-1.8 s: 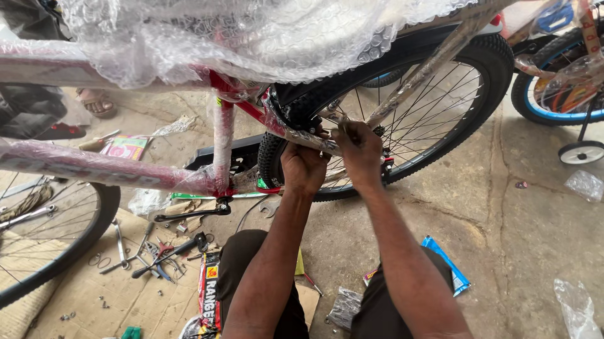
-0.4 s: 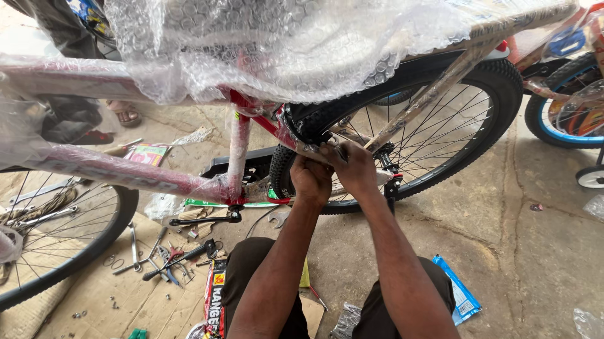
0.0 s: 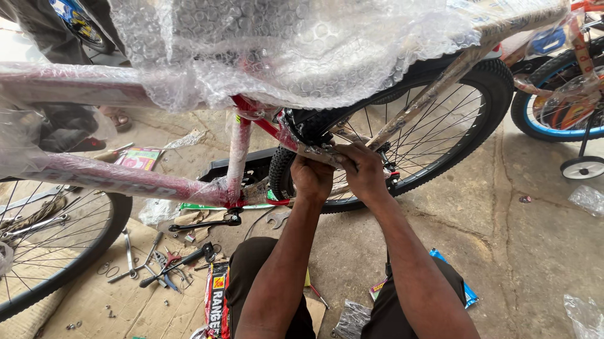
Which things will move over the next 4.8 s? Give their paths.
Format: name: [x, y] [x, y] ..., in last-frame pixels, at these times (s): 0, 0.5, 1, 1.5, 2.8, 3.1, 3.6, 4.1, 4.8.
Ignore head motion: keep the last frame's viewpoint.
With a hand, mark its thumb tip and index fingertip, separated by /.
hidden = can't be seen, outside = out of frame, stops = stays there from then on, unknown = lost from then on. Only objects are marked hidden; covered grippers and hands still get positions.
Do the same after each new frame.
small silver wrench: [334, 154] [336, 158] [344, 176] [334, 175] [406, 167] [402, 169] [353, 160] [388, 159] [344, 160]
left hand: [304, 147]/[315, 138] [309, 150]/[321, 141] [315, 159]/[337, 163] [315, 154]/[327, 148] [350, 148]/[364, 139] [348, 149]/[364, 141] [344, 153]/[361, 145] [337, 148]/[350, 141] [319, 157]/[329, 150]
right hand: [339, 156]/[334, 148] [349, 152]/[340, 145] [345, 184]/[349, 167] [343, 186]/[337, 181] [399, 175]/[403, 160] [395, 175]/[394, 163] [360, 175]/[356, 157] [384, 174]/[383, 161] [349, 160]/[350, 159]

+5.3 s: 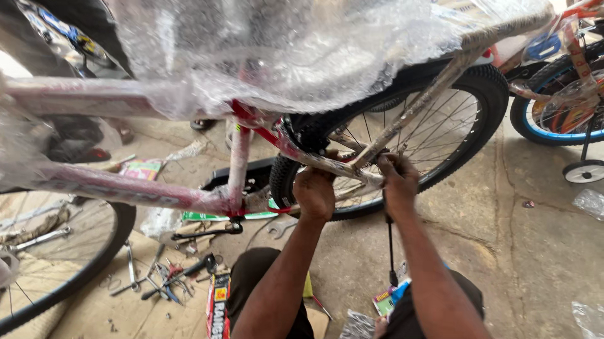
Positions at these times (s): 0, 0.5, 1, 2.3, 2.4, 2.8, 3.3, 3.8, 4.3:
red bicycle in bubble wrap: [241, 139] [250, 141] [261, 136] [239, 132] stops
small silver wrench: [397, 153] hidden hidden [332, 124] [327, 126] [347, 134] [338, 120] [340, 128] [342, 137]
left hand: [308, 165]/[324, 156] [355, 152]/[353, 149] [368, 135]/[363, 135] [311, 141]/[321, 130] [311, 143]/[321, 134] [310, 143]/[324, 134] [311, 144]/[321, 135] [311, 145]/[319, 137] [314, 150]/[324, 138]
right hand: [382, 158]/[381, 159] [406, 156]/[391, 160] [418, 142]/[403, 154] [341, 141]/[343, 136] [338, 141]/[340, 139] [355, 142]/[358, 146] [356, 133]/[348, 134] [332, 143]/[334, 145] [358, 147]/[355, 144]

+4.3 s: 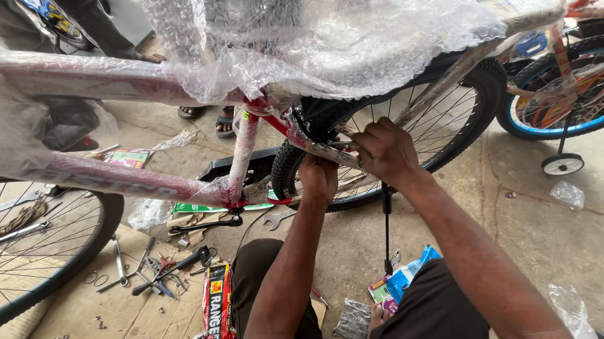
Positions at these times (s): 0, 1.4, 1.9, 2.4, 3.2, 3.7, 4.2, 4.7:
small silver wrench: [347, 135] hidden [357, 231] stops
red screwdriver: [317, 300] [317, 300] hidden hidden [350, 322] [359, 279] [372, 221] [376, 227]
left hand: [316, 148]/[325, 136] [312, 152]/[325, 141] [332, 145]/[330, 151] [335, 139]/[335, 138] [306, 148]/[323, 141] [311, 149]/[325, 145] stops
right hand: [360, 145]/[357, 141] [366, 177]/[366, 176] [319, 261]/[322, 252] [297, 265]/[309, 265] [353, 271]/[352, 272] [344, 287]/[347, 273] [364, 246]/[378, 215] [366, 245]/[378, 214]

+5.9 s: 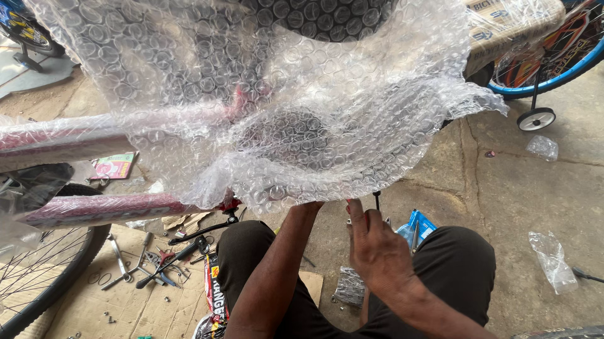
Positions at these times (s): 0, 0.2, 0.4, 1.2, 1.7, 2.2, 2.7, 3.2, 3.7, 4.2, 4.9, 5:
red bicycle in bubble wrap: [228, 155] [228, 155] [228, 155] [228, 155] [228, 155] [228, 155] [228, 155] [228, 155] [232, 171] [226, 180] [220, 187] [223, 183]
red screwdriver: [352, 205] [350, 199] [355, 199] [370, 180] [357, 193] [376, 213] [369, 192] [332, 278] [334, 246] stops
left hand: [305, 148]/[318, 141] [306, 146]/[320, 139] [305, 144]/[319, 137] [298, 148]/[313, 138] [306, 159]/[309, 145] [326, 153]/[317, 141] [319, 140]/[319, 143] [325, 160]/[322, 150] [342, 176]/[337, 165] [334, 182]/[328, 172] [329, 185]/[322, 179] [332, 180]/[325, 175]
right hand: [353, 229]/[354, 197] [350, 223]/[351, 195] [370, 232]/[357, 185] [377, 200]/[375, 190] [370, 225]/[364, 192] [383, 234]/[386, 214] [381, 208]/[381, 188] [336, 279]/[335, 276] [438, 121]/[433, 126] [421, 118]/[425, 112] [368, 163]/[364, 143] [373, 155]/[368, 137]

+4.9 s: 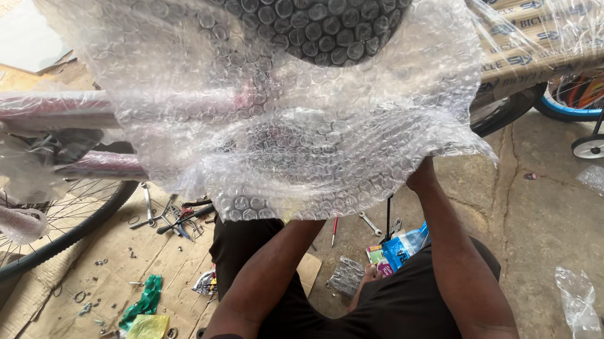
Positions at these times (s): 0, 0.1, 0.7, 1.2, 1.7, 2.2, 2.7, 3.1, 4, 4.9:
red bicycle in bubble wrap: [236, 141] [239, 138] [247, 129] [256, 125] [280, 106] [287, 104] [263, 126] [267, 130] [279, 137] [279, 137]
left hand: [344, 168]/[339, 161] [348, 164]/[342, 157] [349, 164]/[343, 161] [337, 166]/[332, 163] [275, 158]/[276, 157] [309, 169]/[303, 167] [301, 168]/[292, 162] [265, 171]/[264, 166] outside outside
right hand: [384, 148]/[384, 129] [389, 141]/[388, 122] [390, 134]/[386, 133] [403, 123]/[402, 126] [412, 109]/[420, 117] [399, 127]/[402, 133] [397, 128]/[398, 139] [405, 170]/[408, 147] outside unknown

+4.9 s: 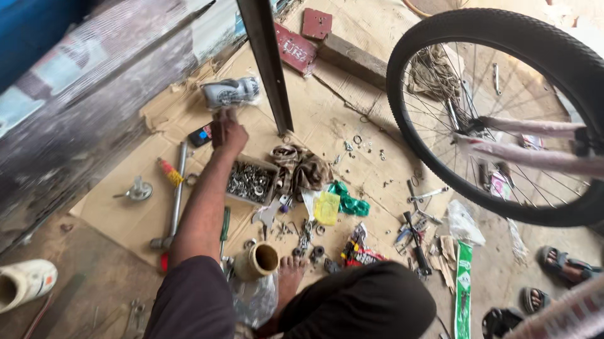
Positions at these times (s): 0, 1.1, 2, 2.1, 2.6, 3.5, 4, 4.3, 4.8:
grey water bottle with black cap: [231, 92] [312, 199] outside outside outside outside outside outside outside
clear plastic bottle bag: [231, 91] [315, 195] outside outside outside outside outside outside outside
left hand: [242, 121]/[233, 103] [317, 221]/[310, 177] outside outside outside outside outside outside [400, 332]/[410, 310]

